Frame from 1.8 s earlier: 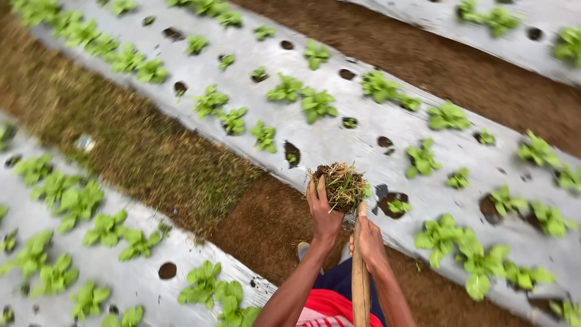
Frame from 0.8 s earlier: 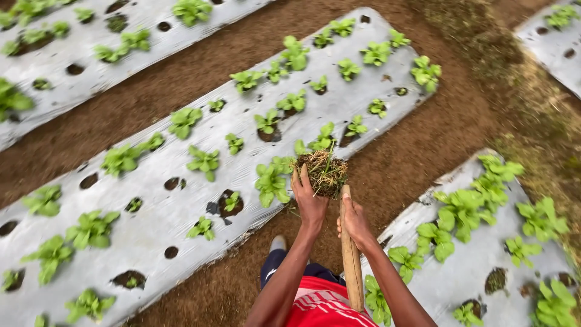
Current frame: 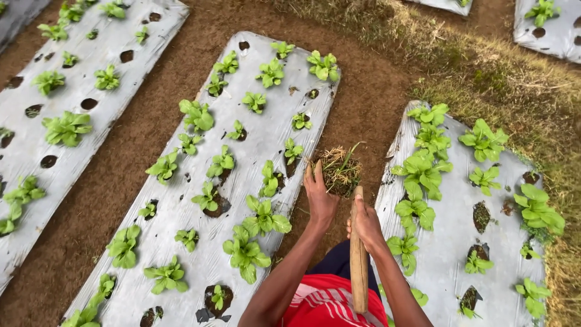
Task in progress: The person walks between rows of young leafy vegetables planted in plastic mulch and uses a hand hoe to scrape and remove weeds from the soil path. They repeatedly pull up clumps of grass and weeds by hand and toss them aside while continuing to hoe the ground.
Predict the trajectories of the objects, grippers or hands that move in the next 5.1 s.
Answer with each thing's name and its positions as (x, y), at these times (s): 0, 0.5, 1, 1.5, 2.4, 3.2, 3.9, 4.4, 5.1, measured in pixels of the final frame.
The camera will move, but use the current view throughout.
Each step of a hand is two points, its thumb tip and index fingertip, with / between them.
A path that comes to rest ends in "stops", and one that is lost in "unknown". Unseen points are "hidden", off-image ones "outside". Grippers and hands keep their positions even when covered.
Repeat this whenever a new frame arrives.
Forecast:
hand hoe with wooden handle: (359, 236) (410, 151) (443, 87) (437, 16) outside outside outside outside outside
large clump of weeds and soil: (339, 171) (388, 98) (417, 38) outside outside outside outside outside outside
left hand: (329, 198)/(319, 160) (379, 126)/(370, 92) (410, 68)/(399, 35) (406, 4)/outside outside outside outside outside outside
right hand: (358, 196)/(349, 213) (408, 117)/(399, 134) (437, 55)/(429, 74) outside/(423, 8) outside outside outside outside outside

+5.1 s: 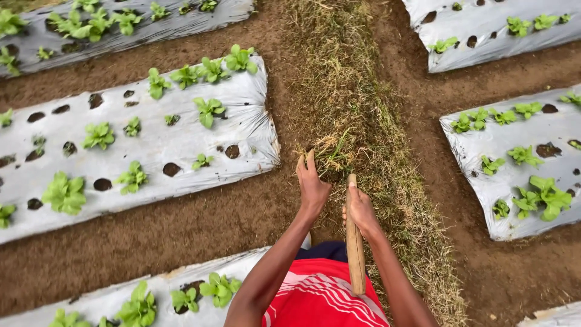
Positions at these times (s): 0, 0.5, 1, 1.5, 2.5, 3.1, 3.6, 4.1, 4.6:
hand hoe with wooden handle: (354, 223) (340, 130) (338, 53) (333, 20) (335, 31) (340, 35) (342, 31) outside outside
large clump of weeds and soil: (332, 158) (326, 72) outside outside (340, 4) (338, 24) (337, 19) hidden hidden
left hand: (319, 186)/(313, 149) (313, 98)/(308, 65) (311, 22)/outside outside (330, 16)/(334, 1) (333, 39)/(331, 28) (328, 25)/(325, 22) outside outside
right hand: (353, 186)/(343, 198) (341, 99)/(333, 115) (337, 22)/(333, 42) outside/(332, 13) (342, 18)/(336, 26) (338, 32)/(340, 34) (342, 26)/(342, 30) outside outside

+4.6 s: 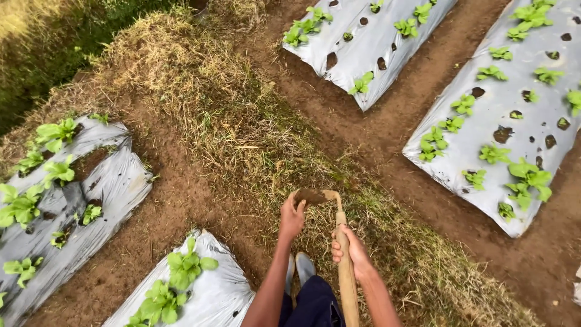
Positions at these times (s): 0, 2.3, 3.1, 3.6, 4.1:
hand hoe with wooden handle: (344, 253) hidden hidden outside outside

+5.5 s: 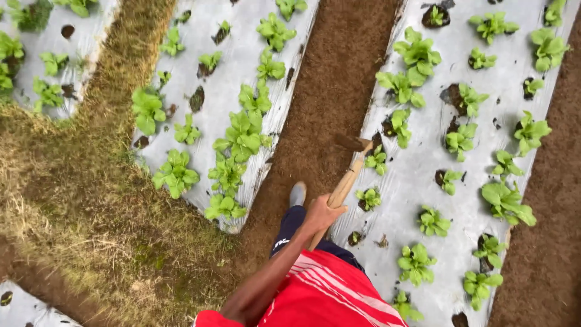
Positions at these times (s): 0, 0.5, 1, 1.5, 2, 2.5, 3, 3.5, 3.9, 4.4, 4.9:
hand hoe with wooden handle: (340, 193) (361, 95) outside outside outside outside outside outside outside outside outside
left hand: (347, 209)/(336, 205) (362, 107)/(355, 107) (387, 9)/(376, 17) outside outside outside outside outside outside outside outside

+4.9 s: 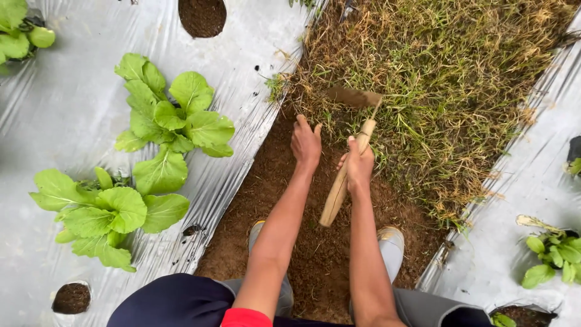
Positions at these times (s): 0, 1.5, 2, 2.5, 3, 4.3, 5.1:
hand hoe with wooden handle: (351, 159) (354, 165) (340, 167) (345, 171) (334, 176) (346, 176) (339, 171)
left hand: (319, 126)/(301, 118) (324, 129)/(320, 125) (328, 126)/(322, 125) (321, 130)/(318, 129) (319, 132)/(316, 131) (314, 137)/(313, 137) (303, 135)/(299, 128)
right hand: (351, 138)/(349, 143) (349, 155)/(345, 160) (333, 161)/(331, 164) (339, 164)/(339, 167) (330, 165)/(330, 168) (340, 168)/(341, 168) (333, 158)/(333, 160)

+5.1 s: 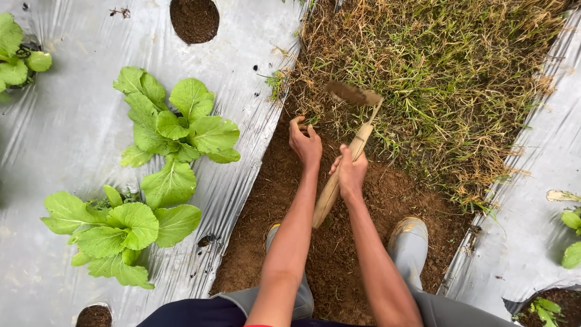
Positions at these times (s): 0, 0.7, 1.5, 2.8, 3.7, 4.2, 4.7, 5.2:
hand hoe with wooden handle: (350, 158) (337, 168) (334, 172) (345, 156) (339, 171) (343, 178) (342, 177) (343, 143)
small tuft of weeds and soil: (313, 117) (304, 118) (305, 125) (301, 130) (301, 132) (300, 133) (296, 132) hidden
left hand: (308, 126)/(304, 119) (310, 114)/(301, 116) (305, 125)/(302, 122) (307, 130)/(303, 126) (307, 133)/(303, 128) (311, 132)/(300, 129) (304, 128)/(295, 127) (298, 109)/(296, 104)
right hand: (342, 145)/(342, 148) (332, 158)/(332, 160) (325, 169)/(325, 171) (336, 150)/(336, 152) (331, 163)/(332, 163) (336, 168)/(335, 169) (332, 167)/(335, 169) (332, 134)/(335, 134)

